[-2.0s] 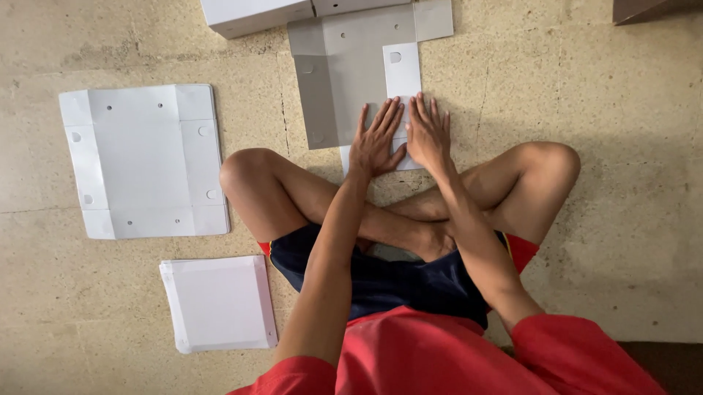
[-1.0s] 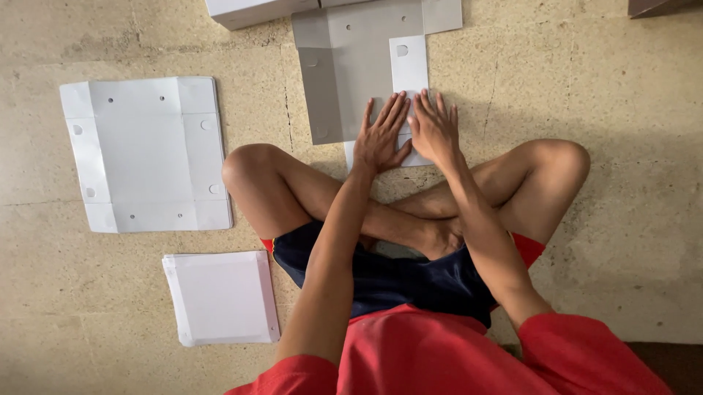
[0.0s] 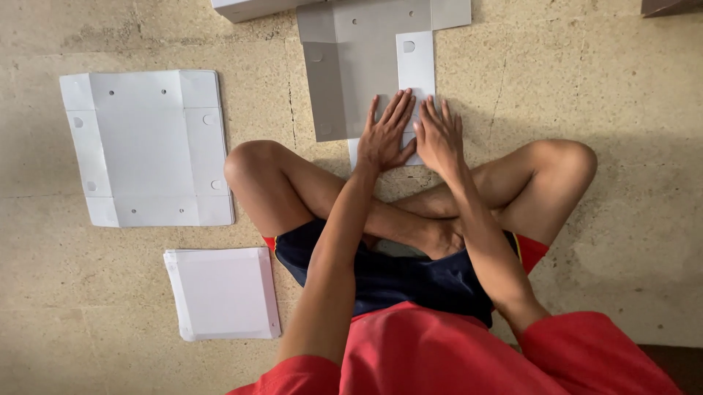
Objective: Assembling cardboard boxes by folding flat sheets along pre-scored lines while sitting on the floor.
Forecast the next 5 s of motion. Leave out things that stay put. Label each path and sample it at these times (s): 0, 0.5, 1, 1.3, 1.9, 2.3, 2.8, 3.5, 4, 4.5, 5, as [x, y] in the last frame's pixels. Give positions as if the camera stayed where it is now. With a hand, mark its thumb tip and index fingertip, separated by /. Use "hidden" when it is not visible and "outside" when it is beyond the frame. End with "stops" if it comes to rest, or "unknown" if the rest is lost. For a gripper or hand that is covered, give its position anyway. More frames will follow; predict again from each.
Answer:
grey and white cardboard box blank: [372, 79] [372, 76] [374, 79] [371, 80] [375, 97] [376, 95] [371, 95] [369, 94] [369, 97] stops
left hand: [418, 139]/[416, 97] [420, 138]/[415, 97] [417, 139]/[416, 97] [416, 140]/[418, 99] [417, 161]/[421, 117] [428, 154]/[429, 112] [425, 155]/[423, 116] stops
right hand: [415, 121]/[421, 101] [412, 83]/[420, 61] [416, 114]/[420, 92] [416, 135]/[420, 110] [416, 158]/[420, 133] [449, 75]/[464, 56] [395, 73]/[406, 43] [389, 65]/[418, 41] [393, 42]/[416, 14] [391, 49]/[416, 23] [391, 66]/[414, 39]

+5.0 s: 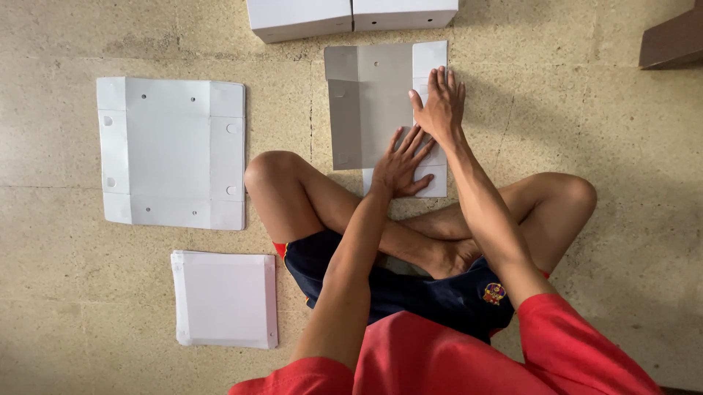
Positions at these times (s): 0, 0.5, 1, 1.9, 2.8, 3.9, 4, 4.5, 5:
grey and white cardboard box blank: [388, 120] [388, 118] [389, 118] [396, 126] [415, 129] [410, 127] stops
left hand: [434, 176]/[436, 137] [434, 177]/[438, 138] [434, 176]/[439, 136] [406, 143]/[410, 129] [381, 165]/[388, 132] [367, 167]/[376, 115] [367, 169]/[376, 112] [364, 141]/[375, 83] [370, 161]/[376, 104]
right hand: [411, 90]/[434, 67] [408, 87]/[432, 65] [411, 69]/[431, 44] [402, 160]/[420, 129] [387, 191]/[399, 156] [388, 197]/[393, 162] [388, 197]/[392, 162] [386, 195]/[390, 161] [380, 197]/[392, 154]

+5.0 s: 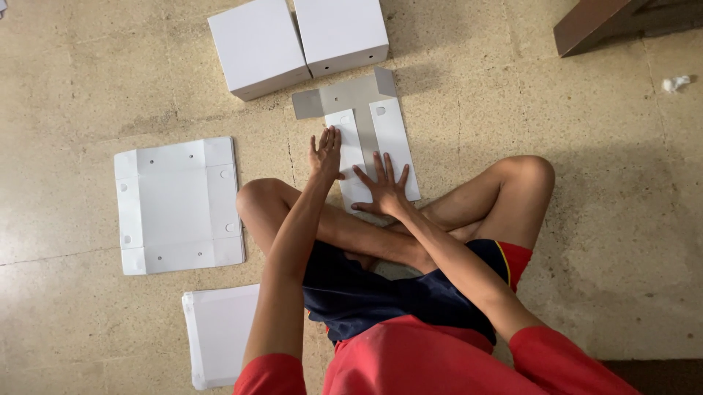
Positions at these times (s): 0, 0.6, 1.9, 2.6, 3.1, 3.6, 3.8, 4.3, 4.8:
left hand: [342, 181]/[337, 131] [350, 169]/[331, 143] [347, 118]/[327, 99] [346, 132]/[329, 113] [345, 127]/[336, 105] [360, 158]/[351, 132] [374, 158]/[359, 138] [387, 161]/[380, 133] [389, 160]/[377, 133]
right hand: [350, 206]/[353, 167] [352, 214]/[353, 168] [353, 214]/[351, 168] [353, 215]/[352, 169] [353, 215]/[353, 168] [354, 208]/[367, 160] [366, 190]/[376, 155] [391, 138]/[393, 139] [358, 96]/[375, 81]

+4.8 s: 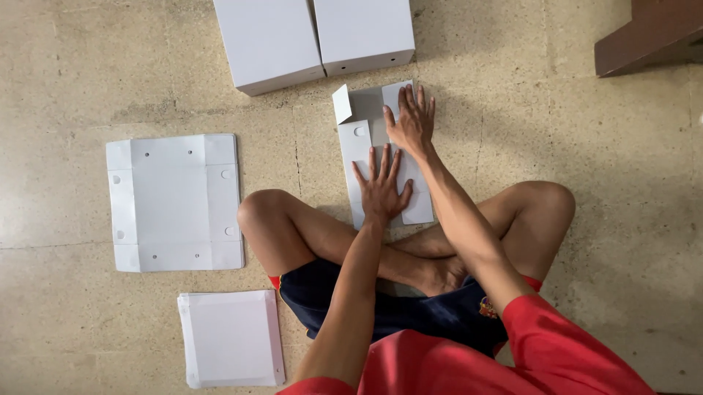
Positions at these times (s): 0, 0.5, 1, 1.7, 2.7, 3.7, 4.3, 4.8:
right hand: [383, 108]/[402, 91] [383, 129]/[403, 109] [382, 118]/[401, 96] [382, 118]/[400, 96] [380, 135]/[398, 110] [379, 121]/[398, 99] [378, 132]/[398, 108] [383, 122]/[398, 94]

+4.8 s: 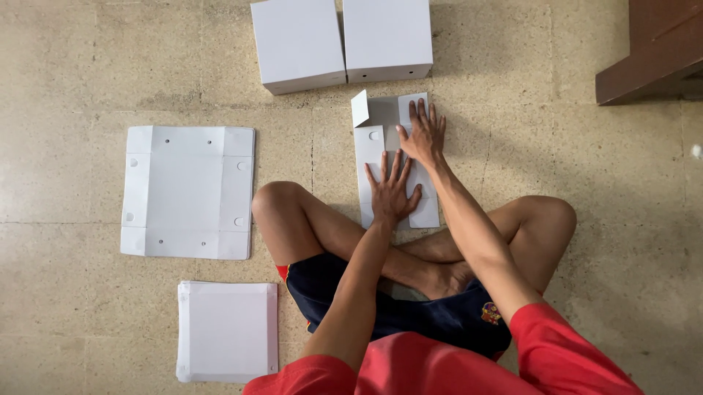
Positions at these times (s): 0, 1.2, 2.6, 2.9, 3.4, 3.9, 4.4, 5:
right hand: [396, 125]/[412, 101] [409, 161]/[412, 138] [400, 215]/[413, 190] [400, 216]/[414, 190] [392, 232]/[412, 201] [376, 245]/[376, 235] [362, 237]/[364, 226] [380, 235]/[378, 229]

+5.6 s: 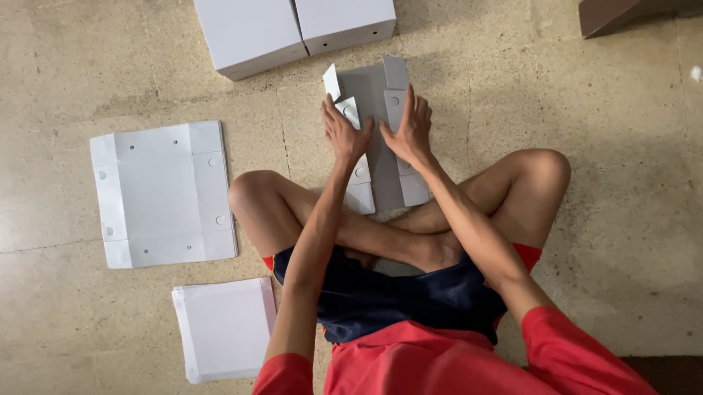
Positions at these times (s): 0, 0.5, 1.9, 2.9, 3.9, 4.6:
left hand: [372, 121]/[329, 95] [335, 113]/[327, 83] [327, 116]/[314, 95] [327, 123]/[325, 94] [329, 125]/[321, 86] [323, 129]/[309, 88]
right hand: [382, 123]/[408, 88] [396, 98]/[397, 84] [400, 88]/[404, 84] [404, 103]/[398, 81] [403, 102]/[402, 73] [405, 111]/[407, 67]

